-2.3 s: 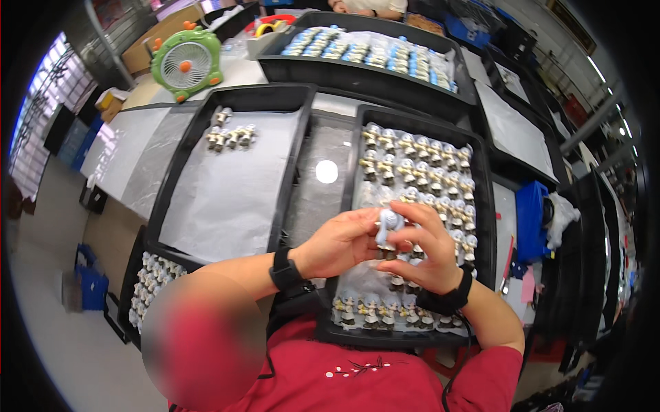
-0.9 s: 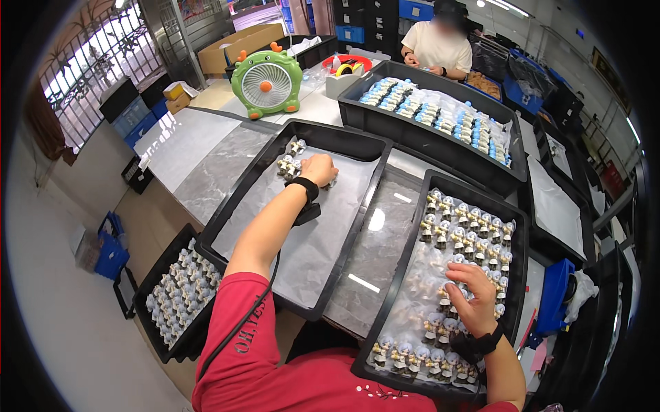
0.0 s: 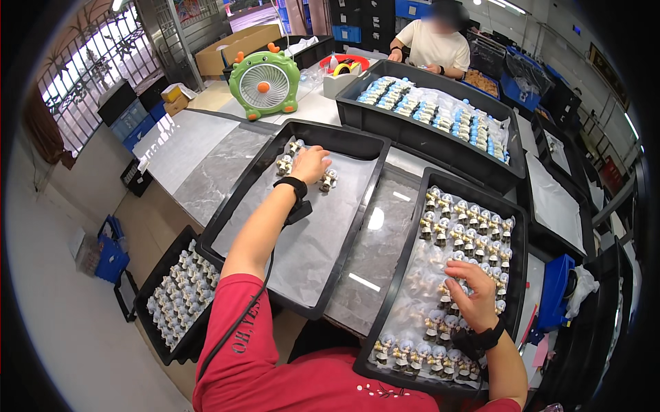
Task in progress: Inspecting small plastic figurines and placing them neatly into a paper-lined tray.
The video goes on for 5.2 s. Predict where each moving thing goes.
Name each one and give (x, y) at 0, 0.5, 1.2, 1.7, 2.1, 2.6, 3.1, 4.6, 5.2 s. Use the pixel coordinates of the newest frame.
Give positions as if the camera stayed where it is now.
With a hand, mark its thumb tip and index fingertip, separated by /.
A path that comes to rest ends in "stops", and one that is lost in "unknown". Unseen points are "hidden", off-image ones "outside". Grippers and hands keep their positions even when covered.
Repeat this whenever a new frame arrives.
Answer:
white-haired plastic figurine: (445, 294) (445, 294) (444, 287) (437, 286) (437, 287) (438, 284) (438, 285) (346, 180) (341, 185)
left hand: (330, 165)/(325, 156) (330, 162)/(324, 148) (441, 273)/(451, 266) (430, 268)/(440, 264) (433, 269)/(439, 264) (433, 277)/(439, 264) (433, 262)/(452, 273) (345, 178)/(337, 172) (339, 181)/(331, 170)
right hand: (450, 283)/(450, 272) (451, 278)/(458, 259) (435, 303)/(453, 266) (427, 310)/(446, 260) (428, 307)/(445, 261) (430, 305)/(454, 264) (428, 309)/(462, 262) (455, 285)/(459, 270) (458, 277)/(460, 267)

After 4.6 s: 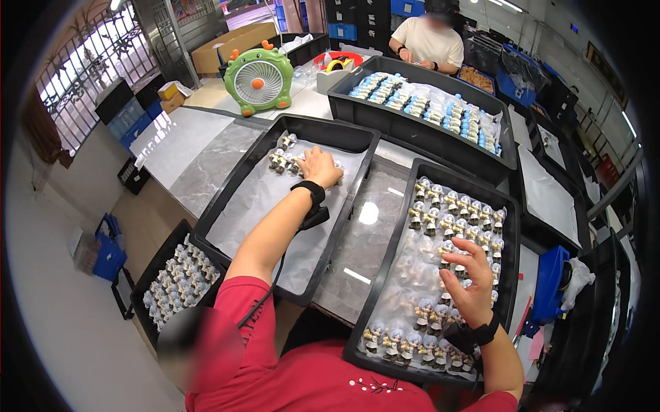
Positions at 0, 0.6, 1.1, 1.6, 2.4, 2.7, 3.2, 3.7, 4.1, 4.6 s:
white-haired plastic figurine: hidden hidden (446, 283) (451, 274) (452, 269) (447, 273) (436, 275) stops
left hand: (337, 172)/(329, 165) (331, 174)/(323, 164) (407, 226)/(414, 204) (325, 179)/(316, 175) (333, 168)/(325, 163) (418, 232)/(425, 209) (430, 266)/(444, 251) (425, 259)/(440, 250) (431, 275)/(438, 242) (423, 263)/(433, 259)
right hand: (445, 274)/(448, 259) (448, 266)/(450, 256) (441, 292)/(448, 278) (443, 278)/(449, 264) (441, 271)/(448, 254) (437, 283)/(453, 251) (420, 300)/(445, 248) (419, 294)/(442, 248) (419, 293)/(442, 247) (417, 297)/(447, 250)

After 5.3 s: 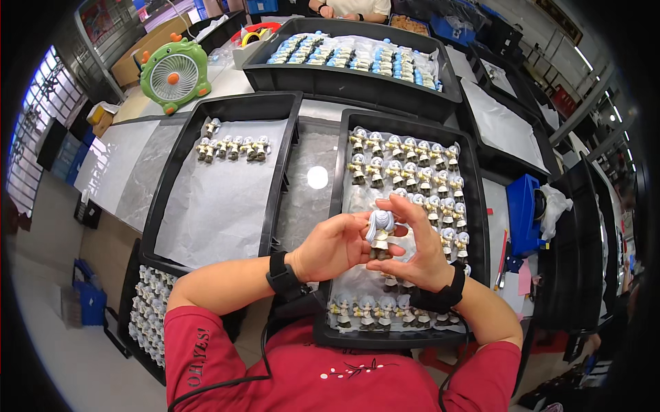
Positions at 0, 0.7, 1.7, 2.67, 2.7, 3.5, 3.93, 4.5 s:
white-haired plastic figurine: (379, 234) (387, 228) hidden (275, 150) stops
white-haired plastic figurine: (399, 196) (399, 196) (399, 196) (397, 199) (392, 202) (378, 226) (378, 223) (380, 229)
left hand: (365, 216)/(399, 215) (373, 229)/(400, 210) (284, 142)/(281, 139) (371, 211)/(375, 192) (370, 210)/(373, 191) (373, 220)/(384, 197) (378, 231)/(383, 196) (369, 214)/(380, 207)
right hand: (372, 268)/(393, 196) (380, 265)/(390, 229) (406, 223)/(405, 209) (395, 223)/(401, 184) (391, 224)/(400, 184) (377, 252)/(386, 201) (376, 249)/(383, 201) (376, 256)/(392, 203)

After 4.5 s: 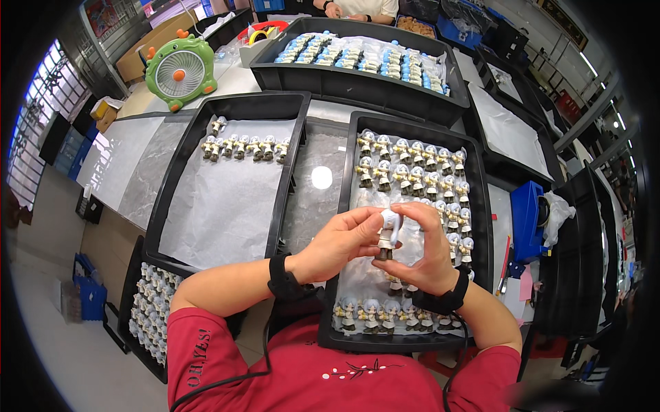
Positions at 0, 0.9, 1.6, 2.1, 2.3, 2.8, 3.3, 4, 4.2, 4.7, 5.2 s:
white-haired plastic figurine: (388, 234) (392, 227) (206, 154) (201, 193) (203, 194) (198, 193) (199, 191) (194, 194) stops
white-haired plastic figurine: hidden hidden hidden hidden hidden hidden hidden hidden (411, 245) (396, 252) (392, 236)
left hand: (377, 218)/(388, 211) (385, 217)/(409, 209) (209, 155)/(203, 154) (199, 190)/(192, 187) (199, 192)/(193, 187) (195, 195)/(192, 186) (194, 192)/(191, 186) (206, 167)/(206, 155) (308, 180)/(323, 167) (381, 225)/(394, 222) (384, 223)/(399, 215)
right hand: (383, 260)/(401, 208) (388, 258)/(408, 199) (407, 229)/(421, 186) (410, 227)/(413, 198) (411, 228)/(412, 201) (411, 220)/(410, 204) (411, 220)/(410, 209) (409, 231)/(409, 220) (402, 258)/(403, 237) (402, 261)/(399, 230) (382, 268)/(392, 206)

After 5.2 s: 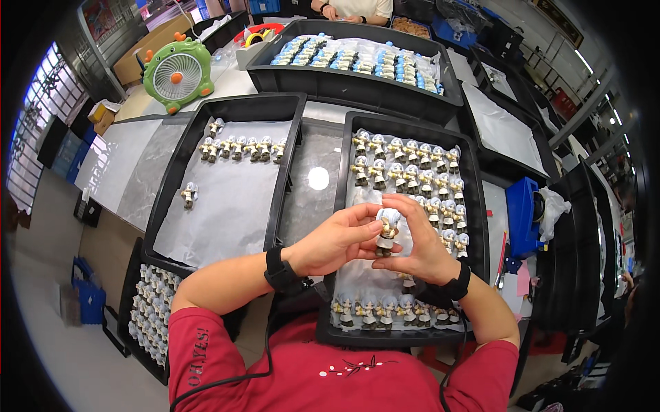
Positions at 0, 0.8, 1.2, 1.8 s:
left hand: (378, 219)/(394, 212) (378, 225)/(388, 206) (369, 208)/(394, 214) (367, 204)/(395, 211)

